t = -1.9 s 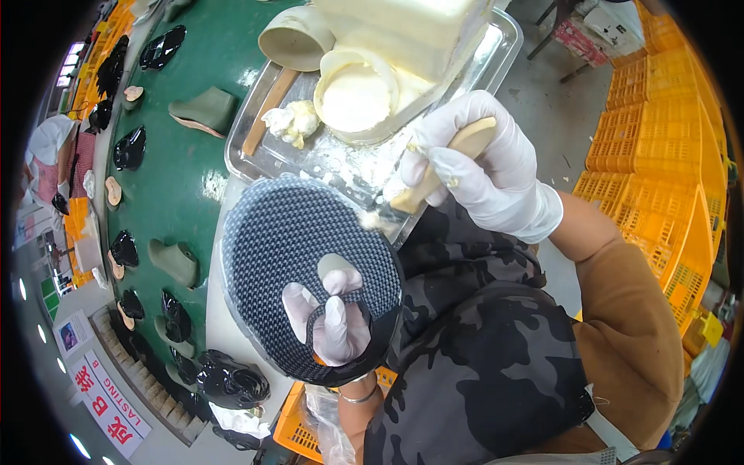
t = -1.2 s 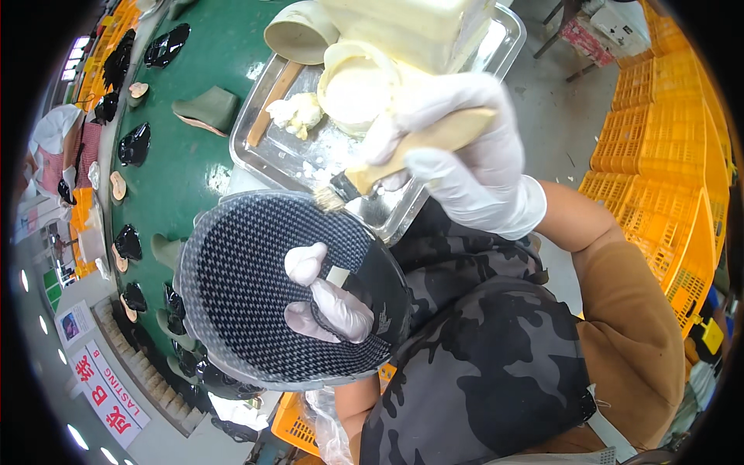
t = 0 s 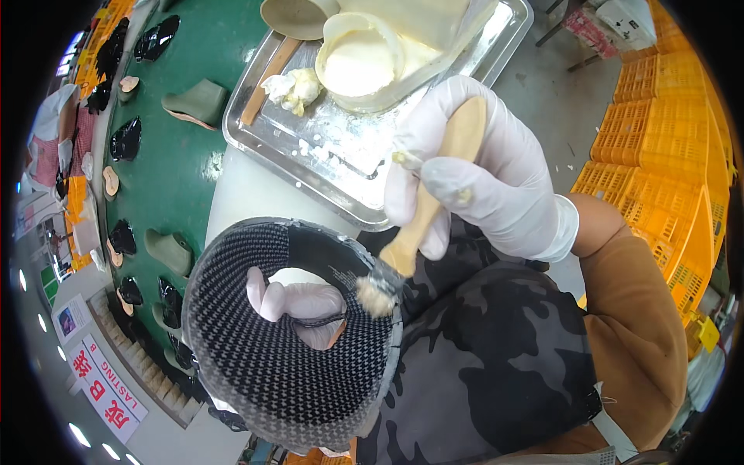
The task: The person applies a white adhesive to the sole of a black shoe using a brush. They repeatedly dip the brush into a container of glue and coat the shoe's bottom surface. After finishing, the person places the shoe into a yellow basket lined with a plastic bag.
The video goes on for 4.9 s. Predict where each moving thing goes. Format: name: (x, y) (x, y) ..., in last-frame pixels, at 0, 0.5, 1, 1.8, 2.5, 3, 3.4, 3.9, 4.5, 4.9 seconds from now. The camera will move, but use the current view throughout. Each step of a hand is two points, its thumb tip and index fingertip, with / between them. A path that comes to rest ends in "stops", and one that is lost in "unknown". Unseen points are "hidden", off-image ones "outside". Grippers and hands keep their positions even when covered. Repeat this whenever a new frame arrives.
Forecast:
wooden-handled glue brush: (425, 207) (389, 207) outside outside outside (356, 50) (382, 52) (378, 137) (379, 88) (409, 78)
glossy black mesh-lined shoe upper: (293, 331) (283, 322) (227, 246) (164, 254) stops
glossy black mesh-lined shoe upper: (216, 366) (216, 366) (216, 366) (216, 366) (214, 375) (202, 361) (272, 276) (360, 260) (378, 261) (346, 247)
left hand: (297, 295)/(267, 283) (317, 289)/(269, 274) (218, 255)/(196, 244) (164, 307)/(152, 297) (252, 371)/(238, 370) (236, 349)/(223, 348) (270, 299)/(267, 250) (326, 264)/(355, 211) (337, 271)/(357, 235) (327, 281)/(312, 231)
right hand: (425, 174)/(414, 153) (382, 215)/(379, 181) outside outside outside (352, 62)/(339, 44) (378, 54)/(368, 43) (332, 156)/(280, 113) (366, 115)/(347, 75) (400, 81)/(389, 52)

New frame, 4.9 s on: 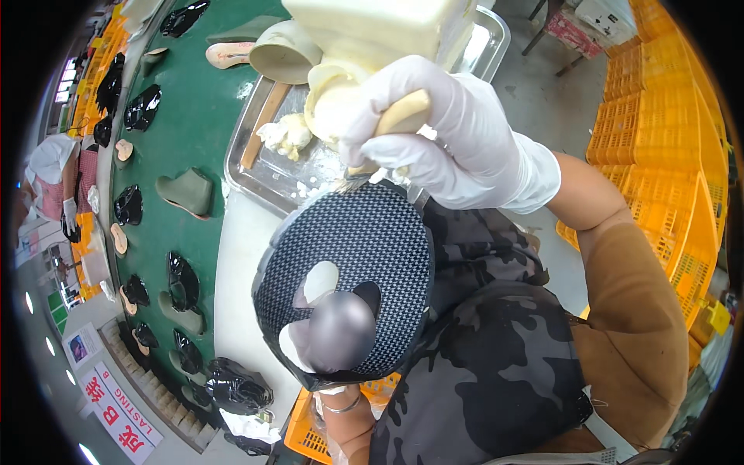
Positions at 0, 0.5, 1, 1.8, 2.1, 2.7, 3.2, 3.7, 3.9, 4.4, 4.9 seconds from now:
wooden-handled glue brush: (381, 139) (406, 119) (416, 147) (397, 198) (386, 211) (406, 250) (375, 228) (294, 0) (310, 5) outside (298, 5)
glossy black mesh-lined shoe upper: (344, 285) (344, 280) (320, 277) (295, 317) (314, 325) (309, 340) (309, 326) (206, 237) (179, 197) (173, 210) (173, 210)
left hand: (331, 313)/(315, 267) (344, 309)/(312, 270) (348, 303)/(296, 280) (324, 287)/(269, 253) (339, 304)/(283, 291) (334, 301)/(285, 293) (328, 290)/(287, 281) (218, 249)/(196, 232) (185, 221)/(175, 207) (177, 208)/(166, 197) (233, 399)/(224, 400)
right hand: (373, 144)/(362, 115) (407, 107)/(386, 64) (428, 113)/(409, 91) (379, 187)/(373, 158) (369, 202)/(369, 172) (389, 248)/(382, 204) (360, 233)/(360, 203) outside outside outside outside

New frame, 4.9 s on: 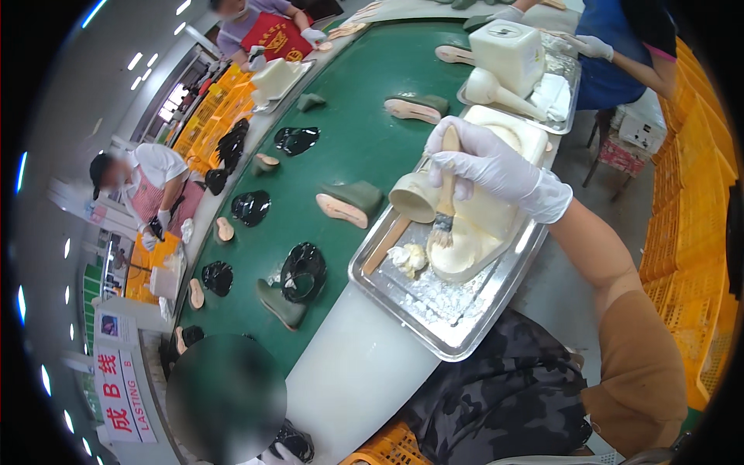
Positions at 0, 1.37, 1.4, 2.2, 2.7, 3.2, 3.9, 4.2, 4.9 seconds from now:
wooden-handled glue brush: (448, 186) (450, 185) (450, 184) (465, 261) (474, 251) (469, 254) (455, 290) (421, 336) (467, 294)
glossy black mesh-lined shoe upper: (291, 442) (280, 442) (280, 443) (390, 383) (436, 377) (437, 377) (446, 372) (451, 381) (432, 378)
left hand: (274, 444)/(264, 442) (281, 457)/(267, 453) (279, 459)/(264, 454) (348, 380)/(377, 387) (394, 369)/(424, 369) (417, 396)/(427, 365) (417, 365)/(439, 354) (415, 365)/(446, 364) (389, 378)/(419, 366)
right hand: (438, 153)/(438, 156) (444, 146)/(441, 146) (444, 146)/(441, 146) (467, 268)/(463, 259) (476, 255)/(472, 245) (468, 260)/(466, 252) (447, 301)/(446, 293) (410, 348)/(411, 327) (456, 289)/(452, 283)

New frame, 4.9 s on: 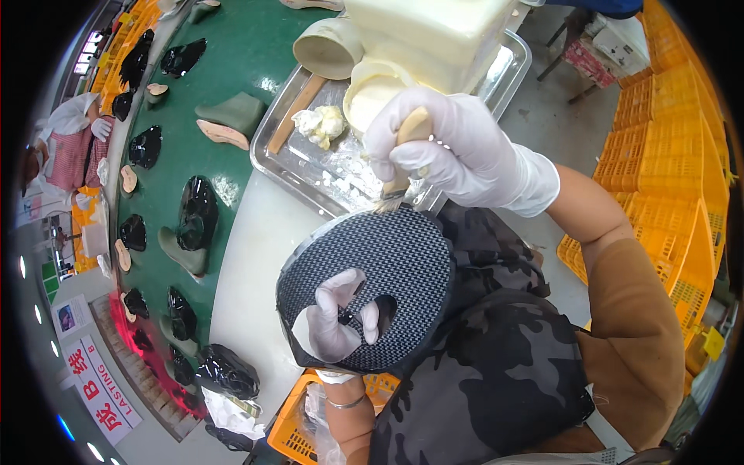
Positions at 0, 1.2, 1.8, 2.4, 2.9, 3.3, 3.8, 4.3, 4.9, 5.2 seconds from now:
wooden-handled glue brush: (401, 163) (427, 156) (390, 170) (402, 227) (424, 250) (386, 233) (349, 25) (352, 22) (351, 32) (375, 32)
glossy black mesh-lined shoe upper: (365, 291) (325, 273) (313, 283) (325, 296) (318, 333) (314, 328) (242, 246) (212, 113) (215, 143) (215, 143)
left hand: (311, 295)/(348, 272) (351, 300)/(311, 272) (353, 279)/(329, 274) (348, 280)/(306, 282) (321, 312)/(276, 316) (312, 316)/(268, 315) (248, 269)/(224, 253) (213, 133)/(197, 127) (196, 248)/(188, 238) (241, 386)/(222, 387)
right hand: (381, 155)/(375, 146) (438, 128)/(427, 118) (401, 144)/(392, 128) (382, 225)/(381, 198) (413, 240)/(406, 221) (374, 242)/(376, 209) outside outside outside outside

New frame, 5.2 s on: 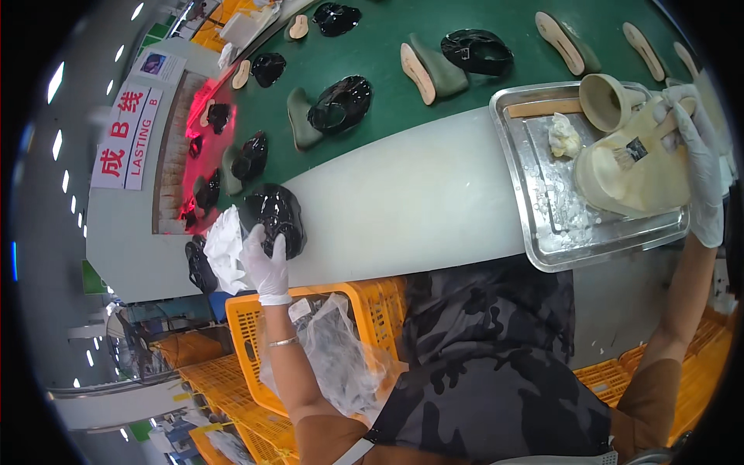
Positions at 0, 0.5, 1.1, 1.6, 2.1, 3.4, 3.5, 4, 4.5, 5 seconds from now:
wooden-handled glue brush: (657, 135) (653, 129) (633, 164) (647, 183) (634, 222) (640, 232) (635, 244) (626, 238) (618, 252) (617, 265)
glossy black mesh-lined shoe upper: (274, 220) (274, 220) (324, 234) (448, 233) (518, 289) (465, 259) (463, 252) (472, 225) (455, 222) (490, 233)
left hand: (279, 239)/(261, 224) (284, 245)/(273, 234) (297, 252)/(297, 236) (434, 224)/(444, 218) (513, 268)/(524, 273) (456, 262)/(459, 249) (453, 253)/(455, 236) (466, 215)/(473, 161) (451, 228)/(439, 224) (495, 213)/(482, 201)
right hand: (676, 107)/(663, 96) (673, 99)/(663, 94) (633, 157)/(635, 146) (657, 176)/(652, 174) (622, 222)/(627, 207) (650, 229)/(641, 211) (649, 244)/(640, 227) (640, 229)/(638, 212) (629, 236)/(626, 225) (618, 247)/(616, 238)

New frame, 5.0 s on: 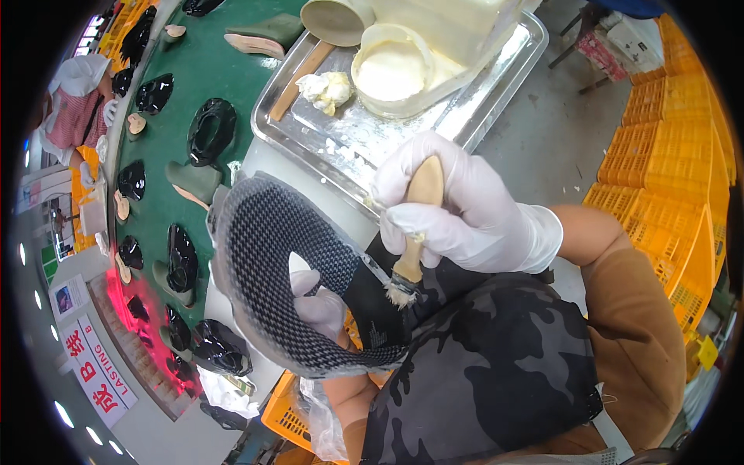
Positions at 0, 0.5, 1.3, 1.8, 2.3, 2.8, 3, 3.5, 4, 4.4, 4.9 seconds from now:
wooden-handled glue brush: (416, 232) (401, 252) (333, 247) (348, 246) (370, 244) (373, 231) (364, 202) outside outside outside outside
glossy black mesh-lined shoe upper: (305, 279) (281, 275) (232, 306) (299, 311) (304, 333) (309, 337) (282, 321) (206, 166) (247, 30) (262, 46) (262, 46)
left hand: (279, 275)/(283, 254) (265, 290)/(217, 252) (249, 308)/(228, 284) (307, 273)/(274, 280) (325, 295)/(292, 314) (323, 295)/(288, 307) (291, 292)/(257, 286) (227, 187)/(229, 170) (239, 46)/(236, 49) (225, 92)/(224, 86) (234, 361)/(215, 360)
right hand: (396, 215)/(393, 199) (387, 252)/(378, 221) (345, 259)/(311, 248) (330, 261)/(323, 239) (347, 255)/(347, 226) (354, 232)/(359, 200) (352, 215)/(352, 176) outside outside outside outside

